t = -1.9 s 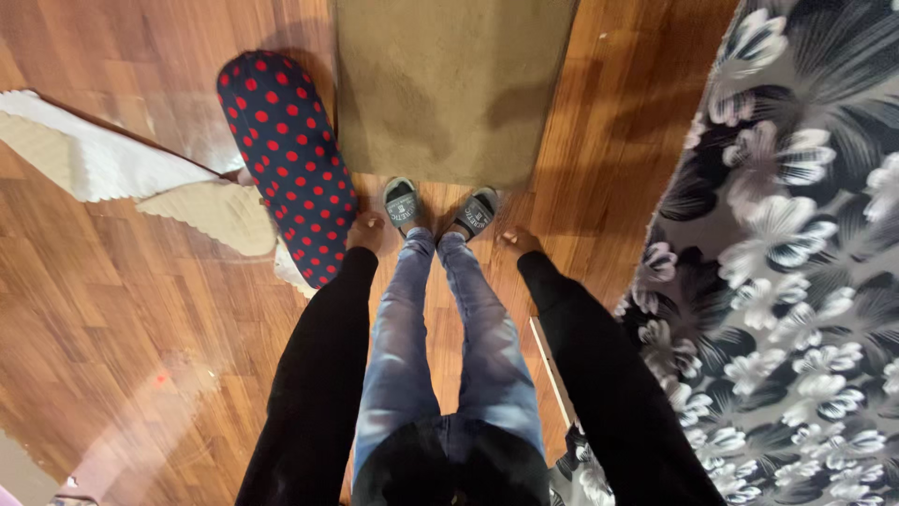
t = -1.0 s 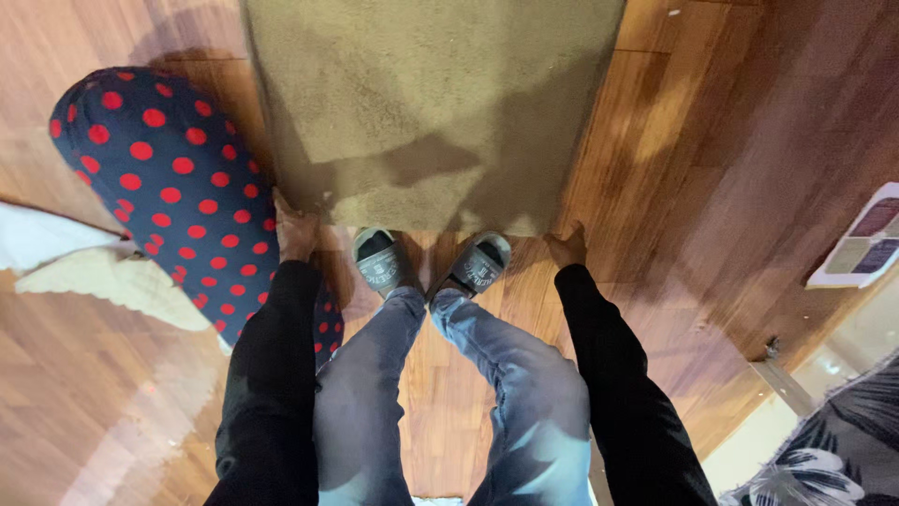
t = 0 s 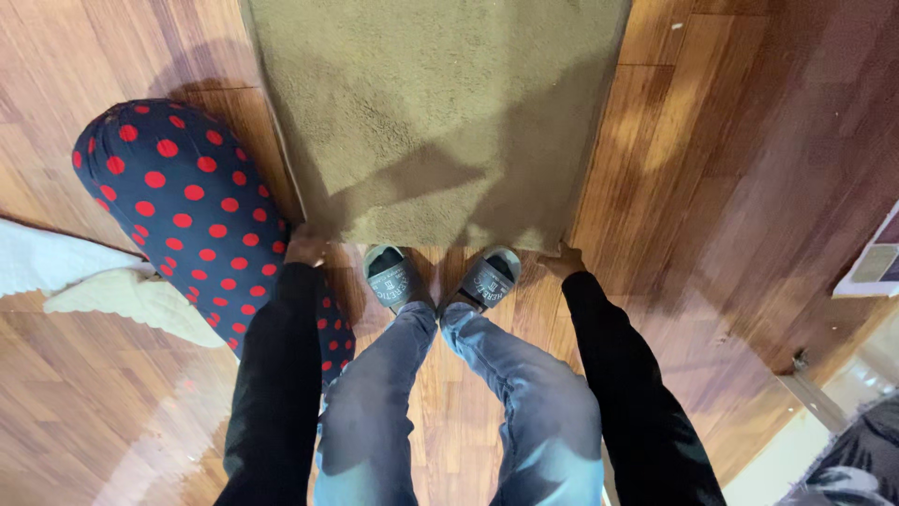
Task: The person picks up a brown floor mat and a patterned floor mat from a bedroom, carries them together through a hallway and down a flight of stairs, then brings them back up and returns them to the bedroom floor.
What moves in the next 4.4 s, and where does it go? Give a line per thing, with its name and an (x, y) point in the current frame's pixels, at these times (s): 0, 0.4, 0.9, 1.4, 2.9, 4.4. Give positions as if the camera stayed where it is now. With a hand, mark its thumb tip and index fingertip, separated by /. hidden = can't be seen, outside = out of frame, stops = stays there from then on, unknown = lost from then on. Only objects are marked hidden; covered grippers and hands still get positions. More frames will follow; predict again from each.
brown floor mat bundle: (433, 115) (438, 127) (444, 163) (446, 149) (438, 208) outside
left hand: (329, 232)/(319, 225) (333, 251)/(326, 243) (331, 259)/(323, 256) (343, 258)/(321, 244) (324, 261)/(320, 258) outside
right hand: (531, 257)/(558, 236) (520, 265)/(534, 243) (522, 270)/(547, 250) (535, 255)/(559, 243) (530, 254)/(540, 258) outside

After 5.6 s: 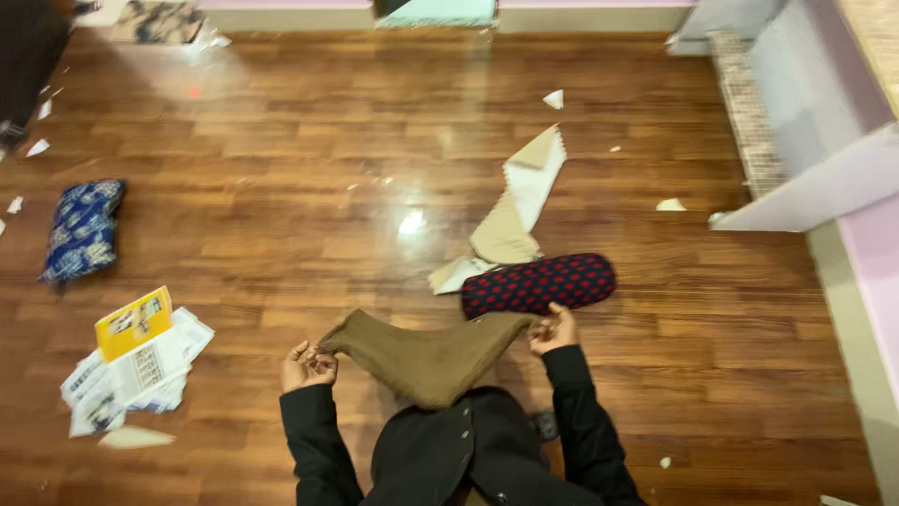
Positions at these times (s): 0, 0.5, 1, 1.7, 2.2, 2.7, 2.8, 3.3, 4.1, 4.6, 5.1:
brown floor mat bundle: (428, 361) (331, 341) (187, 160) (110, 15) (91, 10) (64, 15) (52, 8) outside outside outside outside
left hand: (304, 339)/(304, 348) (182, 389)/(186, 397) outside outside outside outside outside outside outside outside outside
right hand: (553, 299)/(551, 314) (439, 224)/(440, 243) (301, 55)/(285, 81) outside outside outside outside outside outside outside outside

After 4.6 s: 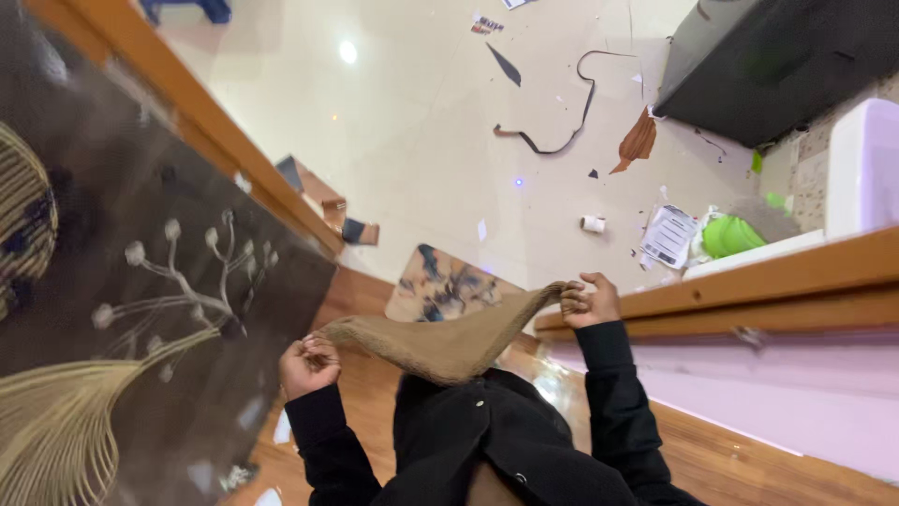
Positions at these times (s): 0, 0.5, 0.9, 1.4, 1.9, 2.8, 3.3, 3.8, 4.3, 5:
brown floor mat bundle: (447, 344) (428, 211) (422, 93) outside outside outside outside outside outside outside
left hand: (306, 336)/(303, 337) (311, 211)/(305, 210) (292, 91)/(288, 90) (281, 11)/(276, 12) outside outside outside outside outside outside
right hand: (582, 273)/(583, 285) (551, 191)/(555, 189) (526, 56)/(525, 56) outside outside outside outside outside outside outside

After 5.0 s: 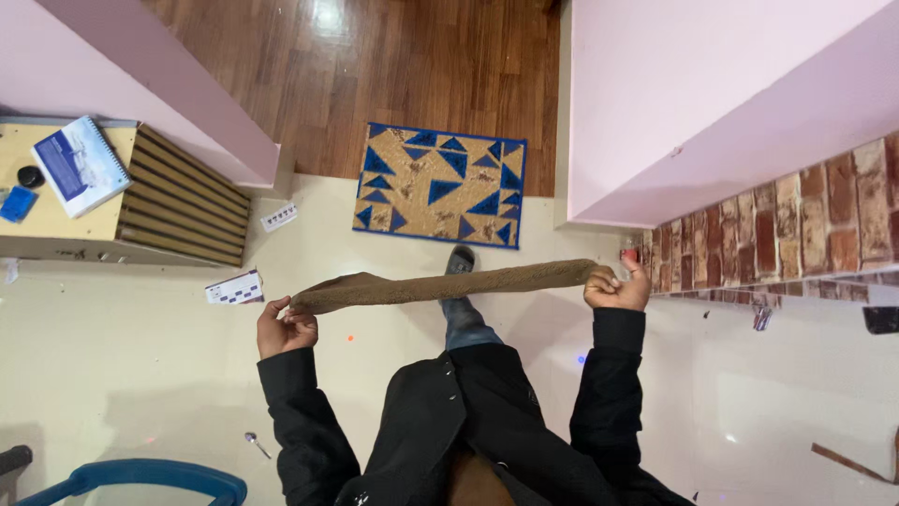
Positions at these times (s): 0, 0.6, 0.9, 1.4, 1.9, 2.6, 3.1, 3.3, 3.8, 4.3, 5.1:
brown floor mat bundle: (442, 285) (450, 145) (448, 67) outside outside outside outside outside outside outside outside
left hand: (287, 297)/(287, 304) (312, 149)/(312, 155) (317, 59)/(314, 65) outside outside outside outside outside outside outside outside
right hand: (629, 256)/(620, 259) (588, 118)/(582, 124) (588, 45)/(585, 55) outside outside outside outside outside outside outside outside

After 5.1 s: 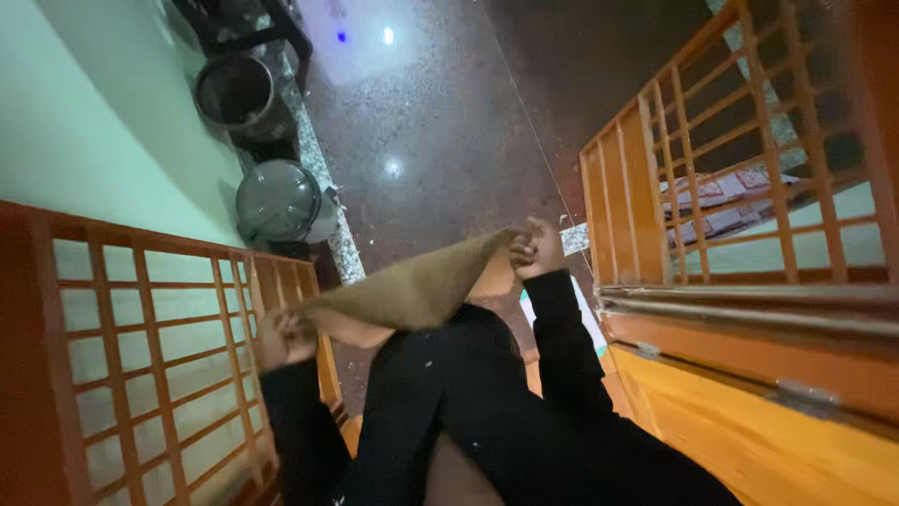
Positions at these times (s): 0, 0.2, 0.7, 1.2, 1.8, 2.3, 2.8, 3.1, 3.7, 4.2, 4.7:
brown floor mat bundle: (414, 288) (433, 232) (477, 96) (522, 9) outside outside outside outside outside outside outside
left hand: (286, 295)/(288, 303) (300, 254)/(307, 256) (374, 63)/(371, 68) outside outside outside outside outside outside outside outside
right hand: (533, 216)/(528, 232) (553, 180)/(549, 186) (604, 101)/(598, 120) (622, 44)/(613, 60) outside outside outside outside outside outside outside

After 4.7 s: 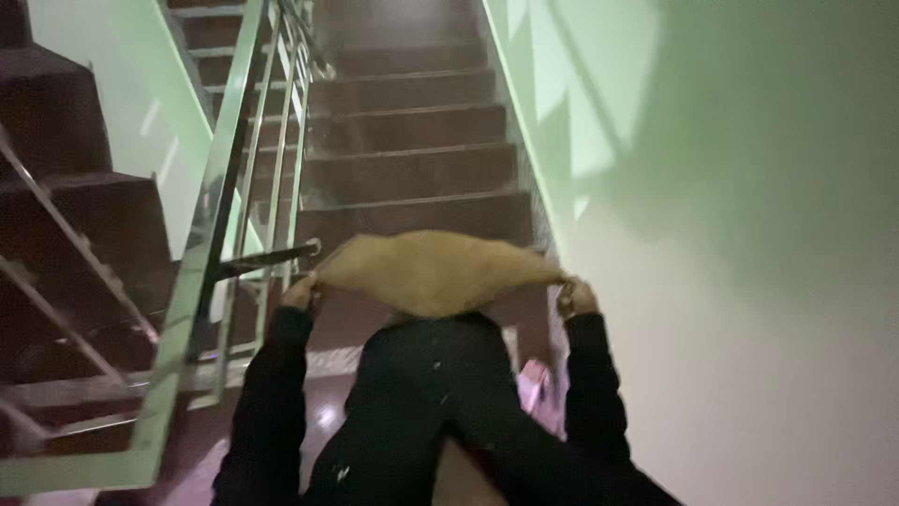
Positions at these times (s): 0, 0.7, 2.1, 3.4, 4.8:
brown floor mat bundle: (433, 271) (428, 222) (412, 200) (418, 214) (412, 160)
left hand: (313, 268)/(320, 275) (316, 232)/(328, 242) (313, 206)/(315, 218) (344, 224)/(347, 229) (319, 186)/(323, 192)
right hand: (565, 275)/(566, 286) (535, 175)/(529, 182) (513, 196)/(513, 206) (486, 207)/(489, 217) (508, 164)/(505, 177)

